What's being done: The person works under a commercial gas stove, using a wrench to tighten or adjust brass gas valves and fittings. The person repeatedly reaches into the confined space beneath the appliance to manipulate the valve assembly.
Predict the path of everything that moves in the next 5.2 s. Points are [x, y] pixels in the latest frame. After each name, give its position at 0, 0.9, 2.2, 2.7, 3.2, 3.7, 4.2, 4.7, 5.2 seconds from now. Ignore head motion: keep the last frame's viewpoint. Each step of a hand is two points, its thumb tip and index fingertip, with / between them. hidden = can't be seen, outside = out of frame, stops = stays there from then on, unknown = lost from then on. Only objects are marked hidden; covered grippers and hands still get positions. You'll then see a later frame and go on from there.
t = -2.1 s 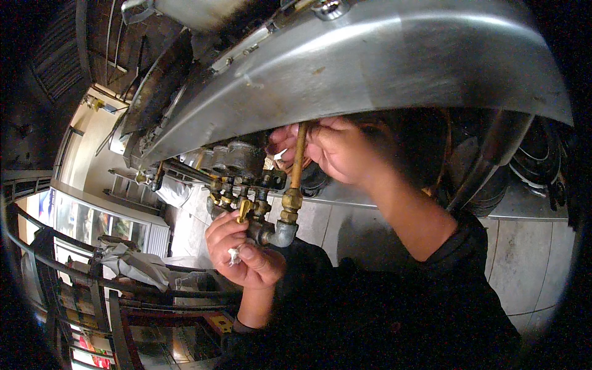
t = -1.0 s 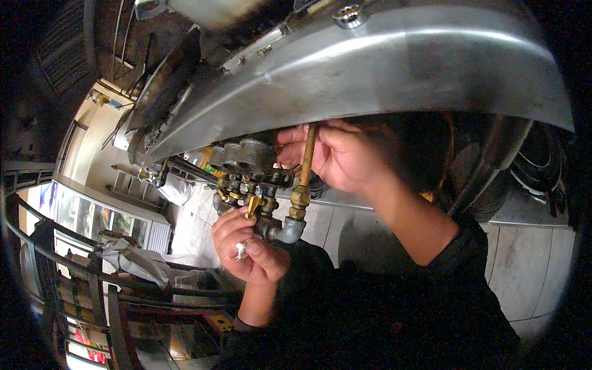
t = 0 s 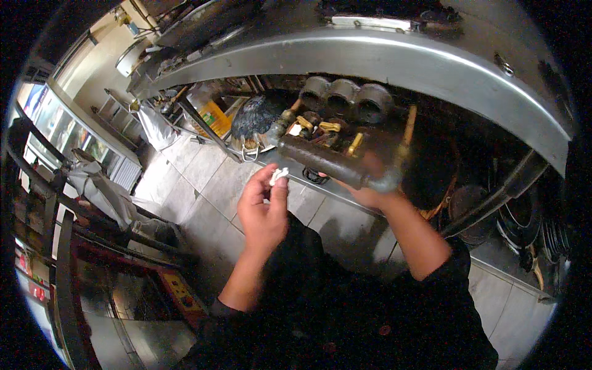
small crumpled white tissue: [278, 175] hidden [305, 190] [305, 189] [305, 189] [301, 188] [280, 177] hidden hidden
left hand: [282, 179]/[278, 169] [315, 198]/[318, 193] [325, 187]/[312, 175] [322, 186]/[311, 178] [323, 187]/[310, 174] [319, 184]/[309, 174] [286, 177]/[276, 172] [314, 179]/[312, 168] [297, 180]/[298, 173]
right hand: [334, 183]/[335, 165] [361, 185]/[350, 172] [403, 110]/[383, 99] [397, 106]/[378, 96] [392, 106]/[376, 96] [381, 116]/[370, 110] [331, 159]/[329, 155] [328, 157]/[331, 156] [344, 151]/[339, 130]

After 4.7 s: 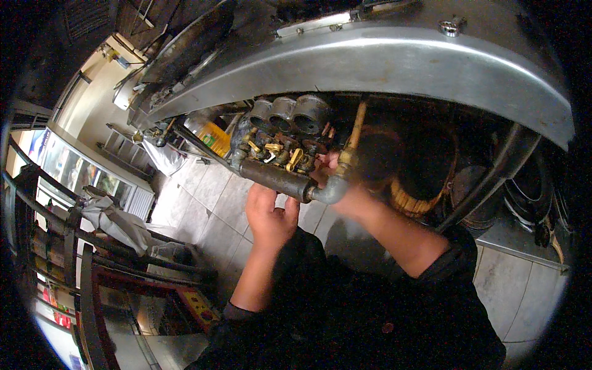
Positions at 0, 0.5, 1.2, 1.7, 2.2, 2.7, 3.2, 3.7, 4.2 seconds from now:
small crumpled white tissue: hidden hidden hidden [199, 173] [266, 181] [275, 188] stops
left hand: [292, 190]/[288, 181] [278, 193]/[277, 186] [272, 182]/[269, 180] [201, 179]/[192, 169] [265, 192]/[259, 177] [274, 197]/[267, 183] stops
right hand: [300, 168]/[305, 166] [317, 159]/[311, 138] [281, 165]/[282, 164] [365, 102]/[354, 101] [356, 105]/[337, 100] [348, 112]/[334, 108] stops

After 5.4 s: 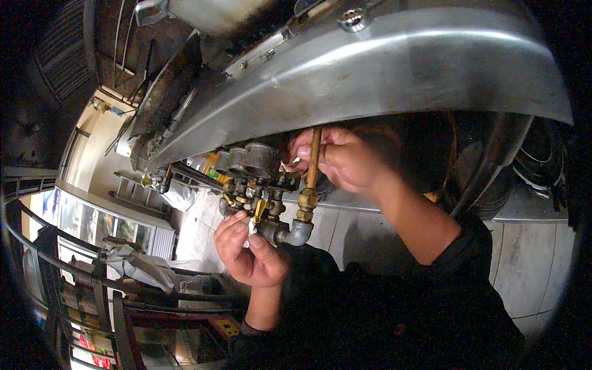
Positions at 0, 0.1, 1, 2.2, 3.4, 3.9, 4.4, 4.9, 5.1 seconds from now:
small crumpled white tissue: [251, 229] [251, 230] [251, 231] [252, 228] [250, 231] [248, 229] [234, 233] [253, 228] [270, 230]
thin metal wire: [294, 163] [293, 164] [308, 144] [298, 140] [302, 157] [307, 146] hidden hidden hidden
left hand: [252, 236]/[243, 225] [254, 236]/[243, 225] [254, 236]/[243, 228] [255, 235]/[244, 225] [253, 236]/[242, 227] [252, 235]/[240, 226] [237, 242]/[225, 229] [252, 232]/[251, 225] [277, 224]/[270, 218]
right hand: [301, 153]/[293, 151] [299, 156]/[291, 155] [292, 161]/[290, 162] [288, 166]/[287, 167] [315, 135]/[299, 138] [326, 126]/[295, 131] [322, 139]/[309, 134] [293, 208]/[292, 199] [283, 206]/[286, 193]

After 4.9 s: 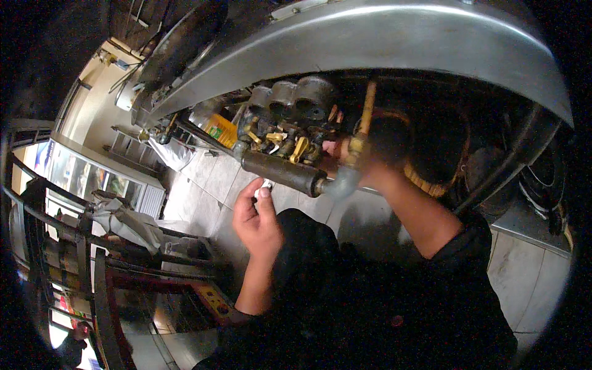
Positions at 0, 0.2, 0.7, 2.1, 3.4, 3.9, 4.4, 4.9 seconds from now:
small crumpled white tissue: [265, 186] [285, 190] hidden [288, 197] hidden [286, 195] stops
thin metal wire: hidden hidden hidden hidden [336, 111] [340, 109] [363, 103] [365, 106]
left hand: [264, 190]/[263, 183] [294, 184]/[287, 176] [305, 187]/[297, 172] [293, 200]/[282, 184] unknown
right hand: [316, 169]/[315, 160] [302, 167]/[307, 154] [310, 148]/[309, 145] [362, 84]/[345, 78] [340, 110]/[329, 113] [331, 117]/[325, 116] [324, 121]/[321, 124] [324, 125]/[321, 129]

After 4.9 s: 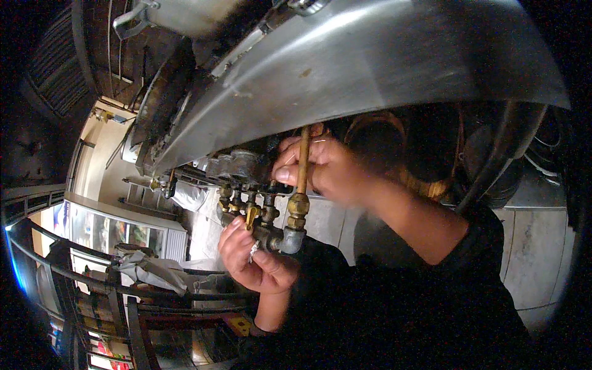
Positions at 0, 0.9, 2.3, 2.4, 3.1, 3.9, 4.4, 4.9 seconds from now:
small crumpled white tissue: [253, 248] [254, 247] [254, 248] [254, 248] [248, 249] [333, 194] [337, 188] [342, 190]
thin metal wire: [318, 142] hidden [288, 157] [288, 157] hidden hidden hidden hidden
left hand: [262, 250]/[248, 238] [261, 250]/[248, 237] [261, 249]/[249, 237] [261, 250]/[248, 237] [253, 253]/[239, 240] [327, 189]/[333, 195] [341, 192]/[337, 180] [339, 193]/[342, 191]
right hand: [279, 175]/[280, 177] [278, 168]/[278, 172] [314, 130]/[288, 133] [314, 131]/[288, 135] [334, 110]/[312, 107] [356, 179]/[350, 180] [362, 183]/[357, 178] [379, 164]/[376, 158]

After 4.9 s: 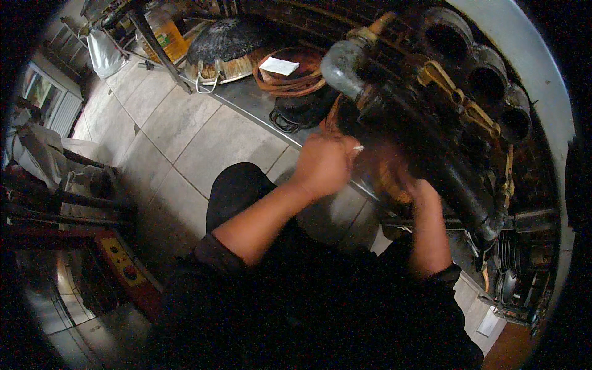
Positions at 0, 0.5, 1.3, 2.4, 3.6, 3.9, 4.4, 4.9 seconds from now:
small crumpled white tissue: [358, 148] hidden hidden [422, 226] [429, 223] stops
left hand: [354, 150]/[353, 148] [354, 171]/[358, 166] [258, 112]/[251, 95] [428, 233]/[418, 194] [435, 226]/[426, 196] stops
right hand: [398, 150]/[393, 141] [404, 170]/[398, 162] [425, 133]/[419, 131] [468, 96]/[446, 73] [465, 95]/[465, 88] [466, 97]/[465, 88] [467, 97]/[465, 85] [465, 100]/[463, 83]

